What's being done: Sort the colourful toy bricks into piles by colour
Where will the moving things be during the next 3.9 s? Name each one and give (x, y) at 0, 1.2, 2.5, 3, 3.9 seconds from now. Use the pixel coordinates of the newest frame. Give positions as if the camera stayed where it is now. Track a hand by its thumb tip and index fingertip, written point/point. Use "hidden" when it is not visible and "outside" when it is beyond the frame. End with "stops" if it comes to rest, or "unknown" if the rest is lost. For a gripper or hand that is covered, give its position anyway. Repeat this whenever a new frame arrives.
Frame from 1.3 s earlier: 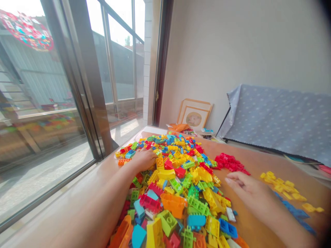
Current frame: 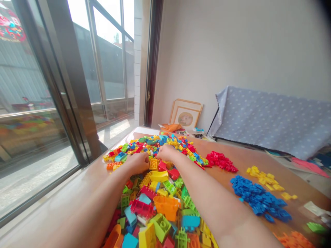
first handful of red bricks: hidden (209, 163) (241, 185) (263, 232) outside
small red brick: hidden hidden (160, 144) (199, 182) (236, 243)
left hand: (147, 164)/(146, 163) (157, 144)/(151, 143) (165, 144)/(163, 141) (204, 188)/(201, 180) (228, 236)/(236, 206)
right hand: (159, 158)/(160, 157) (210, 168)/(209, 168) (231, 184)/(231, 179) (235, 213)/(229, 202) (240, 228)/(225, 219)

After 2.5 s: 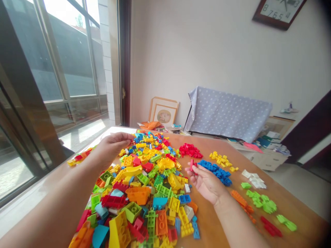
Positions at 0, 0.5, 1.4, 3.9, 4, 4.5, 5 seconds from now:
first handful of red bricks: (193, 166) (194, 190) (203, 215) hidden hidden outside outside
small red brick: (130, 142) (160, 169) (186, 206) hidden hidden hidden hidden
left hand: (134, 141)/(134, 138) (164, 172)/(163, 167) (181, 203)/(188, 181) (137, 164)/(138, 158) (131, 162)/(133, 156) (117, 157)/(119, 153) (97, 155)/(97, 152)
right hand: (192, 167)/(192, 164) (189, 187)/(186, 180) (188, 195)/(181, 193) unknown

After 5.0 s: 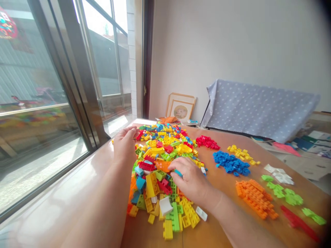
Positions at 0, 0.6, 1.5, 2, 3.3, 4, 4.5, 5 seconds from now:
left hand: (137, 129)/(136, 128) (127, 130)/(126, 129) (115, 130)/(114, 129) (110, 128)/(109, 126) (110, 129)/(109, 128) (114, 180)/(122, 178) (121, 180)/(121, 181) (144, 162)/(143, 164)
right hand: (174, 173)/(169, 172) (164, 172)/(161, 164) (140, 183)/(132, 165) (137, 176)/(137, 175) (191, 168)/(190, 163) (191, 167)/(190, 162) (192, 167)/(191, 162) (186, 165)/(183, 164)

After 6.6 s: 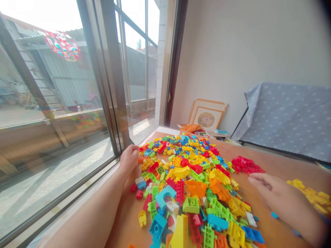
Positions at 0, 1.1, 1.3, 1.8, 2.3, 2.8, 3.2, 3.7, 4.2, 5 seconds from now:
left hand: (137, 151)/(139, 150) (172, 172)/(166, 175) (169, 173)/(164, 174) (163, 165)/(164, 166) (173, 177)/(178, 171) (168, 170)/(170, 169) (168, 169)/(171, 167) (170, 158)/(172, 158) (171, 157)/(173, 156) (168, 156)/(169, 154)
right hand: (243, 177)/(241, 174) (184, 189)/(181, 176) (191, 195)/(183, 183) (196, 178)/(189, 176) (192, 177)/(184, 177) (192, 169)/(187, 170) (187, 169)/(183, 166) (187, 171)/(185, 168) (186, 172)/(187, 169) (186, 159)/(184, 159)

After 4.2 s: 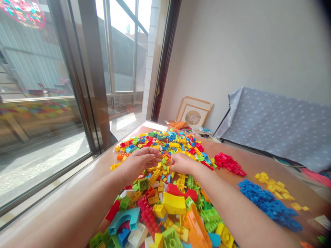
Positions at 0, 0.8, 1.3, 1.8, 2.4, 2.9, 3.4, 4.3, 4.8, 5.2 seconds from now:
second handful of red bricks: hidden (152, 156) hidden hidden hidden (148, 161) (151, 162) stops
left hand: (157, 155)/(159, 154) (154, 153)/(155, 152) (156, 179)/(159, 182) (156, 171)/(159, 175) (153, 164)/(158, 161) (146, 144)/(154, 154) (146, 143)/(159, 152) stops
right hand: (172, 169)/(173, 167) (173, 156)/(171, 156) (177, 180)/(174, 180) (168, 173)/(165, 172) (167, 171)/(164, 170) (160, 169)/(162, 169) (162, 152)/(161, 153) (175, 181)/(172, 184) (171, 182)/(170, 183) (166, 156)/(165, 159)

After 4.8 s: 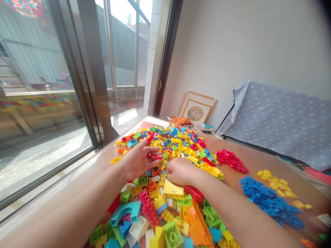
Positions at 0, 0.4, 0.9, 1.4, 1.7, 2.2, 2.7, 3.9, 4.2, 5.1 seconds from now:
second handful of red bricks: (154, 157) (154, 158) (155, 158) (155, 157) (155, 157) (156, 156) (165, 161) (235, 236) outside outside
left hand: (149, 139)/(160, 149) (149, 139)/(161, 149) (151, 140)/(160, 150) (150, 140)/(160, 149) (150, 139)/(159, 149) (149, 137)/(162, 148) (159, 140)/(178, 153) (233, 192)/(277, 233) (283, 219)/outside outside
right hand: (172, 177)/(171, 178) (168, 151)/(167, 155) (188, 156)/(186, 159) (185, 157)/(181, 157) (183, 159)/(181, 159) (178, 153)/(177, 152) (166, 168)/(161, 160) (233, 238)/(232, 230) outside outside

